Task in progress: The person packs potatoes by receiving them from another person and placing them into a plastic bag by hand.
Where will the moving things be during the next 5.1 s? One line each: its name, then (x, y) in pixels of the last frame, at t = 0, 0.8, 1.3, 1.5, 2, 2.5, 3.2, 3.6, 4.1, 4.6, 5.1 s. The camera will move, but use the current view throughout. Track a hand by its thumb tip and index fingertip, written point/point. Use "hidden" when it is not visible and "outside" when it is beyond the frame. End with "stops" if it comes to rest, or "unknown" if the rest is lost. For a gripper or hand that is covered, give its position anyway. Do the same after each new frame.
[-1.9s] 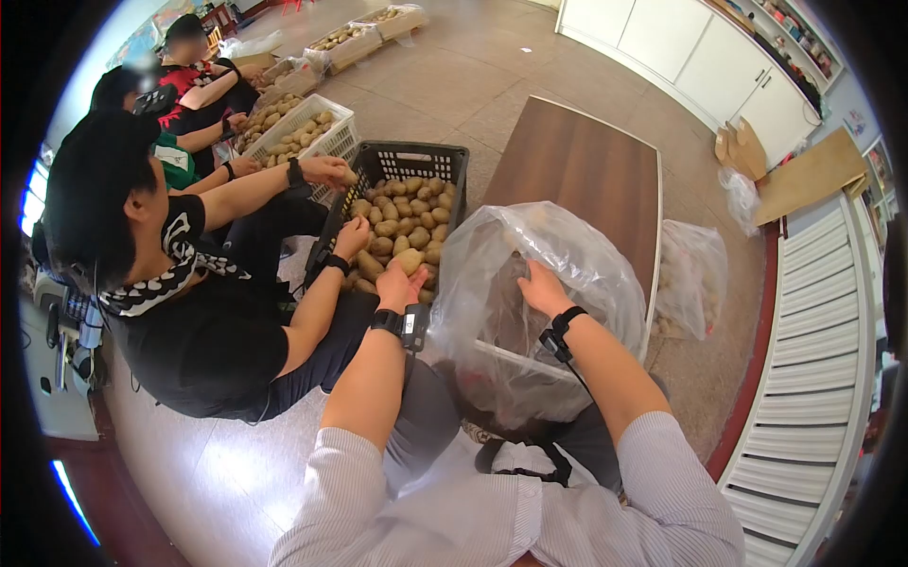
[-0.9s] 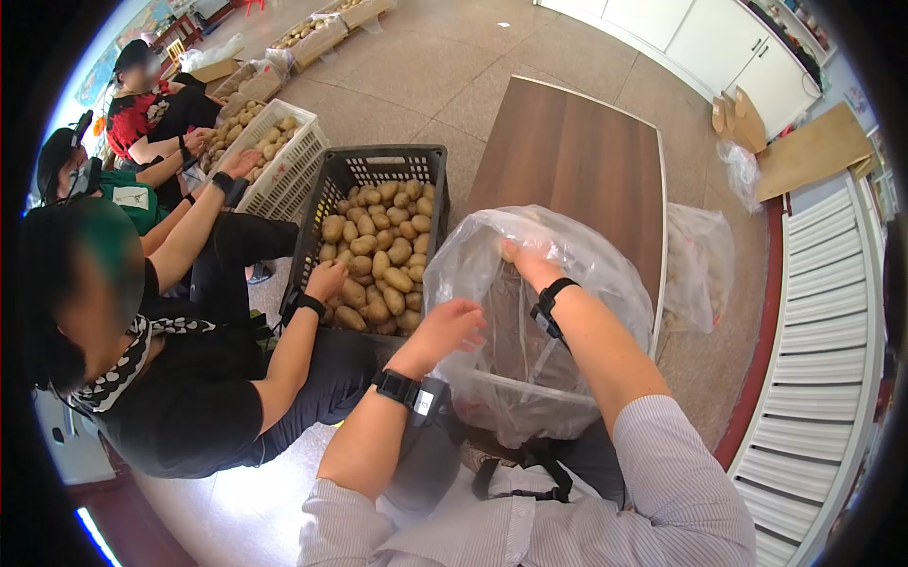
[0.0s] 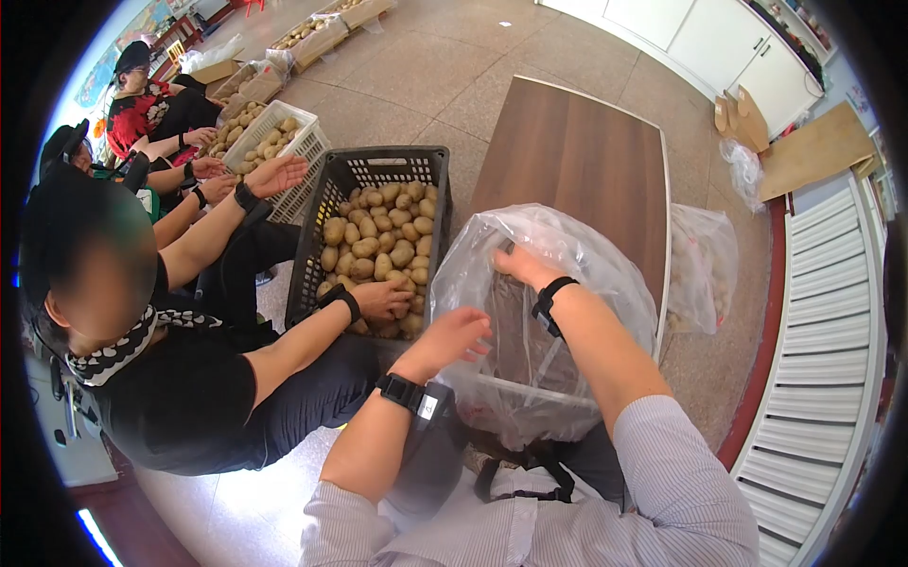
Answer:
potato: (501, 259) (512, 321) (472, 348) (470, 347) (420, 311) (403, 302) (395, 285) (404, 305) hidden hidden hidden
potato: hidden hidden (534, 344) (534, 344) (536, 329) (536, 361) (518, 377) (500, 386) (452, 363) (392, 337) hidden
left hand: (486, 320)/(488, 320) (474, 318)/(474, 319) (472, 314)/(485, 329) (469, 320)/(479, 328) (396, 297)/(415, 299) (381, 296)/(395, 291) (396, 289)/(393, 279) (391, 297)/(397, 292) (448, 321)/(462, 324) (380, 313)/(394, 301) unknown
right hand: (498, 249)/(506, 229) (509, 334)/(518, 309) (472, 337)/(477, 331) (475, 342)/(478, 332) (534, 341)/(532, 314) (536, 364)/(532, 346) (515, 379)/(519, 354) (500, 375)/(500, 365) (465, 356)/(466, 340) (526, 409)/(529, 389) (607, 390)/(608, 374)

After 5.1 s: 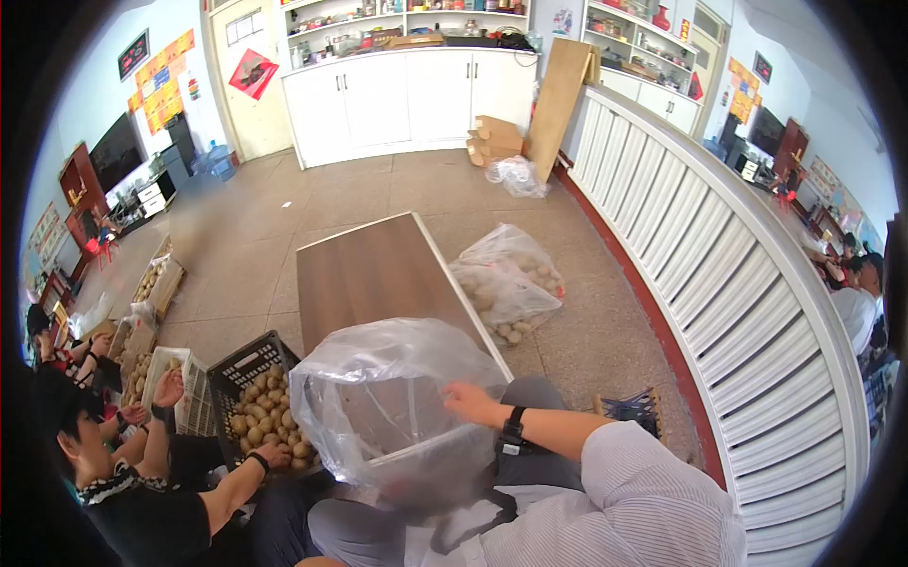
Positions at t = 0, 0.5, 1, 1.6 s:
left hand: outside (264, 464)/(270, 463) (290, 428)/(294, 423) (258, 414)/(262, 383)

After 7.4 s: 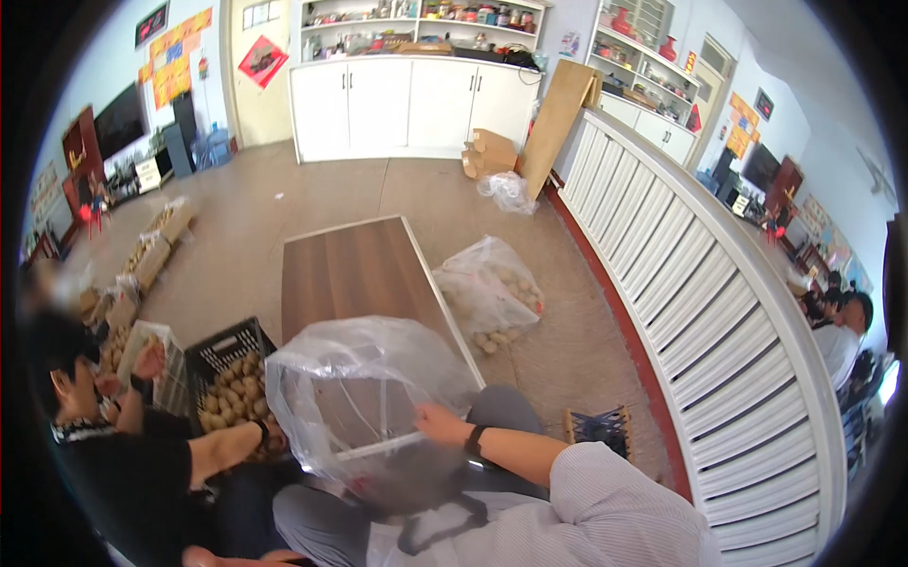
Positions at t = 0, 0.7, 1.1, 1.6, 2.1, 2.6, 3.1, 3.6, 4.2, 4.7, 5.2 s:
clear plastic bag: hidden (369, 409) (370, 405) (372, 408) (370, 406) (365, 406) (356, 395) (360, 387) (284, 346) (180, 432) hidden

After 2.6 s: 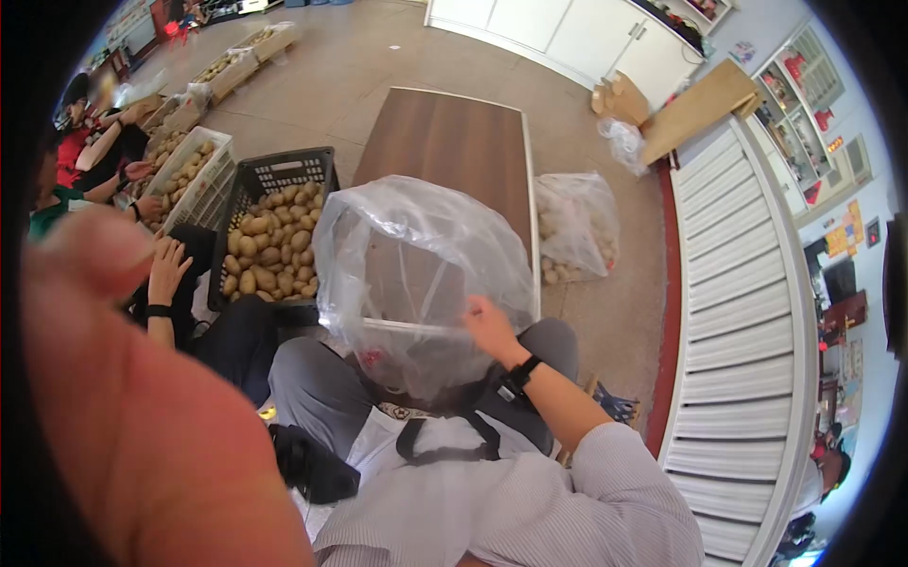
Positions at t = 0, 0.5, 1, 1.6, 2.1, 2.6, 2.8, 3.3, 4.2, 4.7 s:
clear plastic bag: (420, 283) (415, 267) (419, 260) (381, 186) (203, 256) hidden hidden hidden hidden hidden
right hand: (465, 313)/(470, 298) (490, 282)/(507, 248) (500, 282)/(497, 262) (419, 241)/(412, 218) (287, 419)/(293, 412) unknown

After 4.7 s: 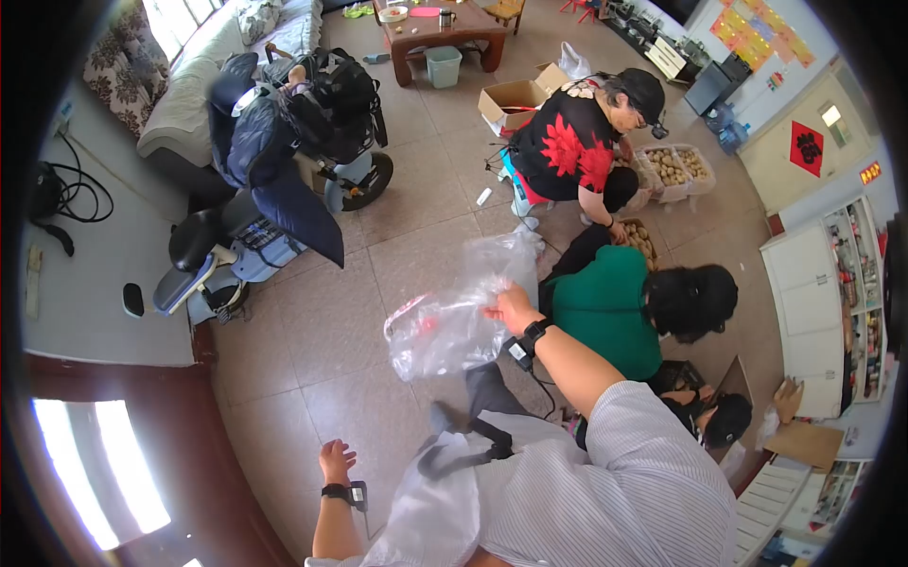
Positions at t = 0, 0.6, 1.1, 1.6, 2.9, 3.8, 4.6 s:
clear plastic bag: (454, 315) (492, 205) (535, 211) (551, 240) hidden hidden hidden
left hand: (340, 440)/(341, 438) (375, 346)/(374, 350) (380, 298)/(377, 303) (438, 266)/(433, 267) (613, 521)/(609, 515) (667, 535)/(662, 534) (726, 484)/(721, 483)
right hand: (496, 291)/(489, 280) (524, 198)/(520, 191) (558, 222)/(563, 229) (541, 410)/(545, 408) outside outside outside

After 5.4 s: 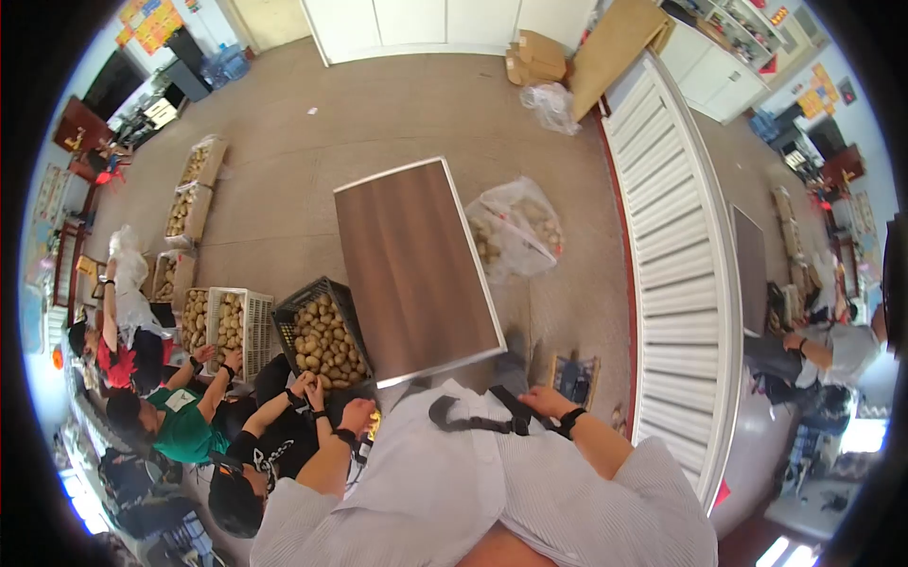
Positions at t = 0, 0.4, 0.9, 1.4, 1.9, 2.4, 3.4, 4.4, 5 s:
plastic bag of potatoes: (514, 230) (514, 230) (514, 230) (514, 230) (514, 230) (514, 230) (507, 226) (503, 197) (536, 190)
left hand: (372, 398)/(374, 403) (455, 402)/(446, 401) (478, 387)/(473, 389) (509, 369)/(503, 373) (580, 344)/(571, 341) (580, 335)/(577, 336) (546, 315)/(530, 307) (553, 308)/(540, 304) (596, 232)/(588, 227)
right hand: (524, 395)/(532, 399) (568, 376)/(570, 376) (575, 336)/(572, 334) (593, 308)/(583, 303) (617, 291)/(605, 287) (617, 274)/(614, 277) (536, 252)/(534, 250) (551, 220)/(550, 222) (588, 225)/(584, 228)

